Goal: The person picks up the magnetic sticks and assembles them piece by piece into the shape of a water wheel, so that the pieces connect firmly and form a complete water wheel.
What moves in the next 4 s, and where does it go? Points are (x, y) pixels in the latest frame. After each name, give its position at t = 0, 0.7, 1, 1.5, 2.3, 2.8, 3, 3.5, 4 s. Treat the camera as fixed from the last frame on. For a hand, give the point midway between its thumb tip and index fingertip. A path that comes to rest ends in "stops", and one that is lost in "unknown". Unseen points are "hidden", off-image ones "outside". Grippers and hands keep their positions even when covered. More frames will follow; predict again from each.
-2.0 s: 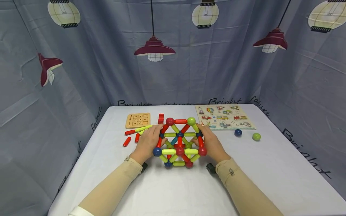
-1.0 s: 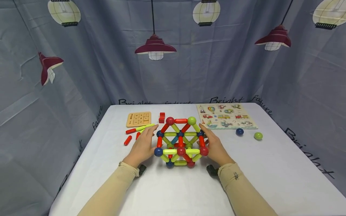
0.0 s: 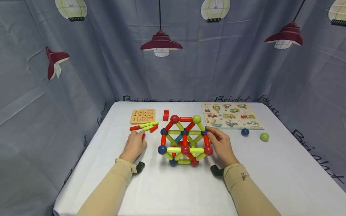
red magnetic stick: (144, 137) (166, 141) (168, 143) stops
red magnetic stick: (132, 138) (132, 138) (132, 138) (133, 137) (177, 137) (181, 144) stops
left hand: (147, 137) (170, 143) (167, 140) (136, 137) (180, 137) (177, 134) (158, 124) (161, 137) (163, 129)

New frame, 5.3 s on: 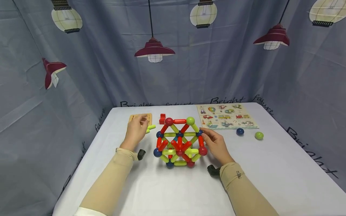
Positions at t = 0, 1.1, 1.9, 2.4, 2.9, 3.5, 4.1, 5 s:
lime green magnetic stick: hidden (152, 127) (200, 146) stops
lime green magnetic ball: (259, 136) (259, 136) (259, 136) (259, 136) (257, 136) (236, 139) (169, 138) (168, 138)
left hand: (151, 122) (158, 130) (205, 145) (161, 131) stops
right hand: (204, 132) (204, 132) (204, 132) (204, 132) (265, 134) (235, 138) (168, 139) (243, 125)

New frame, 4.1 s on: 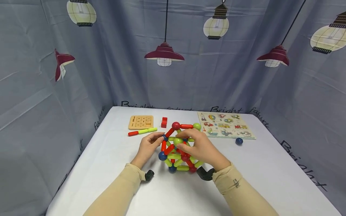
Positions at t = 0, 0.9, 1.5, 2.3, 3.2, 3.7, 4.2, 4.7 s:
red magnetic stick: (133, 133) (133, 133) (133, 133) (133, 133) (140, 140) (188, 140) (191, 146) (188, 145)
dark blue magnetic ball: (239, 142) (238, 141) (212, 138) (200, 146) stops
left hand: (167, 136) (167, 136) (167, 136) (162, 133) (145, 139) (196, 143) (200, 148) (156, 121)
right hand: (179, 143) (244, 134) (216, 138) (216, 129) (208, 137) stops

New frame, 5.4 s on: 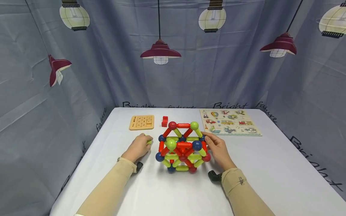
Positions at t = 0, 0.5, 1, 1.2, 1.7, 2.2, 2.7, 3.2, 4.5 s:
lime green magnetic stick: (150, 142) (168, 131) (171, 135) stops
lime green magnetic stick: (143, 135) (143, 135) (143, 135) (143, 135) (146, 141) (152, 130) (190, 128) (195, 134) (195, 135)
left hand: (154, 142) (172, 128) (174, 126) (172, 127) (151, 141) (159, 136) (196, 129) (202, 128) unknown

